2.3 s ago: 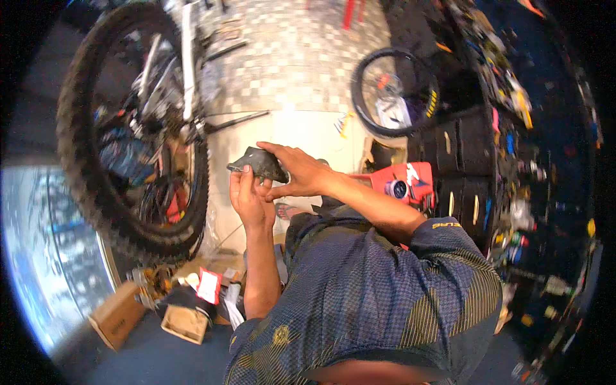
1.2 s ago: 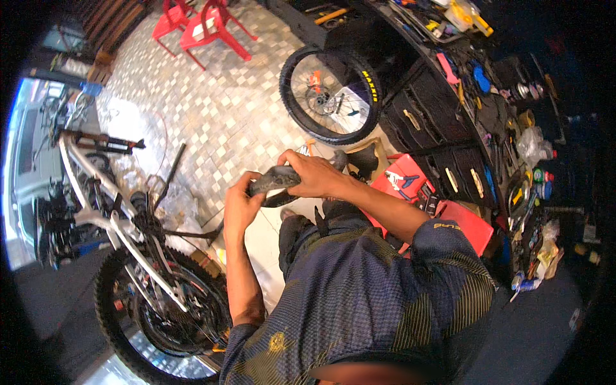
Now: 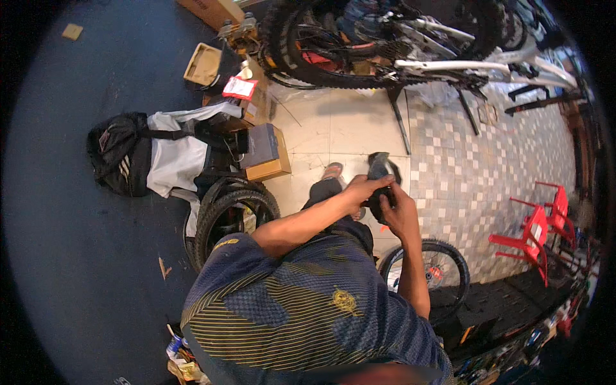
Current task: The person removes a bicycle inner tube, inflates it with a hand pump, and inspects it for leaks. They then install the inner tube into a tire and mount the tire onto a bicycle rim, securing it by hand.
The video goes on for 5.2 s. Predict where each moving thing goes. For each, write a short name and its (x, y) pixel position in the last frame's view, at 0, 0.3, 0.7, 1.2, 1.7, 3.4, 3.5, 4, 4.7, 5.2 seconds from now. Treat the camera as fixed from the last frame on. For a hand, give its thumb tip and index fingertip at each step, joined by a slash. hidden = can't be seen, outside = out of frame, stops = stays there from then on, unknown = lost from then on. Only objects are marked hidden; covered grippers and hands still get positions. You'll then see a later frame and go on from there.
black bicycle inner tube: (382, 181) (320, 151) (241, 125) (214, 89) (235, 52) (215, 109) (227, 108) (265, 114) (354, 143) (386, 190)
tire inflator with pressure gauge and hose: hidden hidden hidden hidden (321, 22) (222, 50) (209, 63) (287, 101) (415, 145) (437, 206)
left hand: (388, 178)/(380, 185) (328, 150)/(332, 155) (236, 115)/(246, 116) (204, 84)/(211, 91) (225, 57)/(228, 63) (202, 88)/(206, 95) (218, 85)/(222, 93) (282, 105)/(287, 116) (380, 180)/(384, 173) (384, 209)/(404, 200)
right hand: (384, 197)/(386, 181) (335, 171)/(338, 135) (224, 112)/(224, 95) (238, 17)/(244, 18) (306, 26)/(317, 21) outside (225, 8)/(223, 17) (247, 144)/(256, 144) (386, 170)/(397, 161) (417, 195)/(423, 184)

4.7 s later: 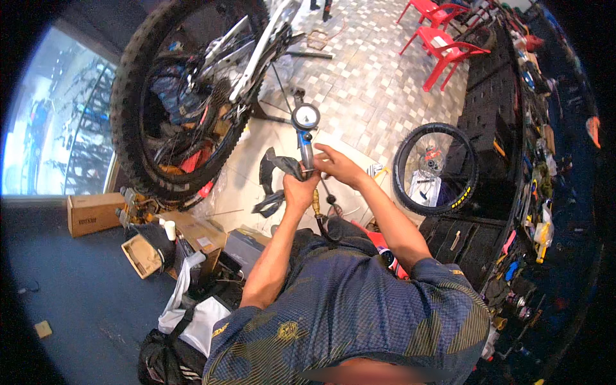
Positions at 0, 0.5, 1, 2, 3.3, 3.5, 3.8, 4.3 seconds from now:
black bicycle inner tube: (276, 178) (328, 172) (290, 145) (299, 110) (297, 113) (301, 114) stops
tire inflator with pressure gauge and hose: (305, 125) (366, 132) (370, 147) (345, 142) (335, 150) (339, 151) (341, 152) (342, 155)
left hand: (319, 172)/(315, 165) (343, 182)/(345, 160) (304, 129)/(305, 130) (313, 102)/(311, 107) (314, 109)/(308, 119) (318, 110)/(313, 120) (323, 111)/(320, 120) (325, 116)/(320, 124)
right hand: (313, 162)/(311, 148) (347, 146)/(341, 135) (340, 148)/(343, 148) (332, 156)/(339, 141) (328, 166)/(339, 151) (332, 166)/(343, 153) (333, 168)/(343, 154) (335, 171)/(340, 164)

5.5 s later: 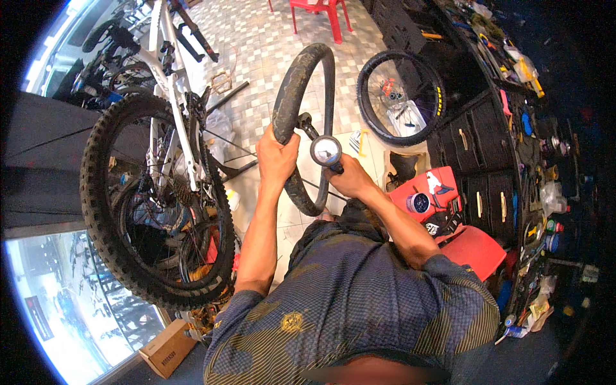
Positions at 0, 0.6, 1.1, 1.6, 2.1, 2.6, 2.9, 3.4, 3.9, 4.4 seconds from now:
black bicycle inner tube: (302, 127) (337, 112) (334, 111) (318, 107) (298, 76) (259, 33) (250, 7) (261, 10) (268, 52) (308, 89)
tire inflator with pressure gauge and hose: (324, 150) (342, 144) (344, 142) (331, 136) (378, 58) (418, 26) (433, 34) (425, 30) stops
left hand: (292, 134)/(286, 130) (314, 122)/(309, 120) (315, 121)/(310, 118) (301, 114)/(291, 113) (283, 78)/(263, 76) (221, 31)/(194, 36) (223, 3)/(194, 6) (208, 6)/(200, 32) (198, 139)/(185, 131) (254, 126)/(224, 84)
right hand: (325, 172)/(326, 161) (341, 164)/(343, 155) (343, 163)/(345, 154) (331, 157)/(338, 145) (370, 72)/(378, 68) (415, 22)/(412, 26) (427, 31)/(424, 29) (373, 29)/(386, 27) (350, 12)/outside (365, 75)/(359, 38)

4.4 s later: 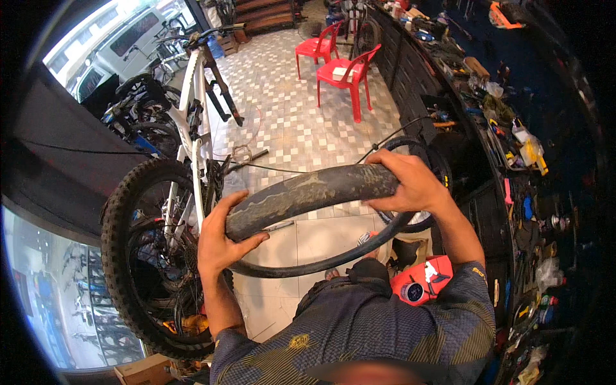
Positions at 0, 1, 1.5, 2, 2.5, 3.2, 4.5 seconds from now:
black bicycle inner tube: (316, 214) (323, 265) (327, 212) (350, 179) (332, 222) (334, 216) (318, 225)
left hand: (266, 236)/(244, 193) (312, 293)/(277, 251) (285, 236)/(258, 189) (286, 220)/(277, 183) (330, 222)/(322, 218) (325, 224)/(317, 218) (321, 233)/(311, 227)
right hand: (368, 203)/(369, 165) (363, 290)/(357, 224) (388, 199)/(397, 160) (429, 135)/(437, 113) (344, 204)/(334, 209) (345, 198)/(324, 211) (338, 209)/(325, 219)

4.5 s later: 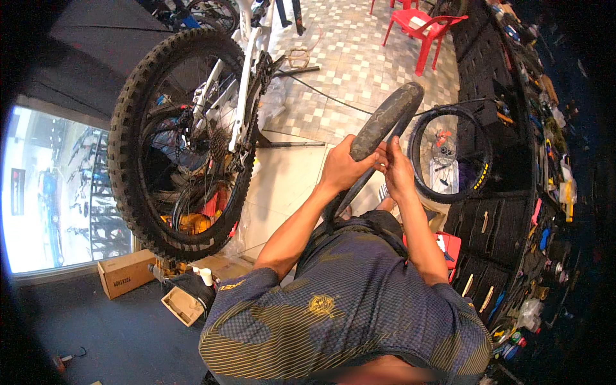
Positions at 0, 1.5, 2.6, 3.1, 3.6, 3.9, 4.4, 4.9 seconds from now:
right hand: (396, 138)/(376, 144) (390, 139)/(378, 143) (377, 142)/(372, 144) (380, 142)/(370, 149) (378, 141)/(365, 152) (374, 142)/(362, 153) stops

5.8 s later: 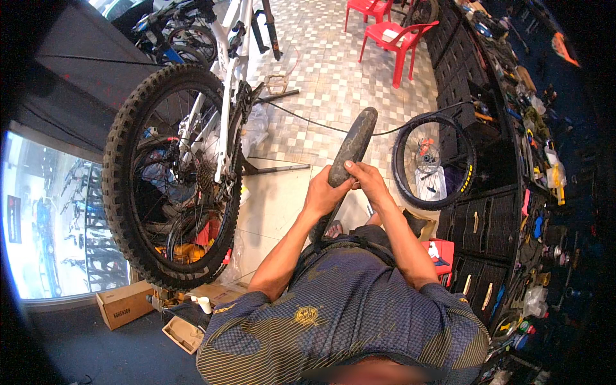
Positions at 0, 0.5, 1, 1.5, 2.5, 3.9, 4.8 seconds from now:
right hand: (348, 162)/(344, 174) (346, 163)/(345, 174) (346, 164)/(346, 173) (347, 164)/(346, 175) (348, 165)/(347, 174) (341, 161)/(345, 160) (341, 164)/(342, 168)

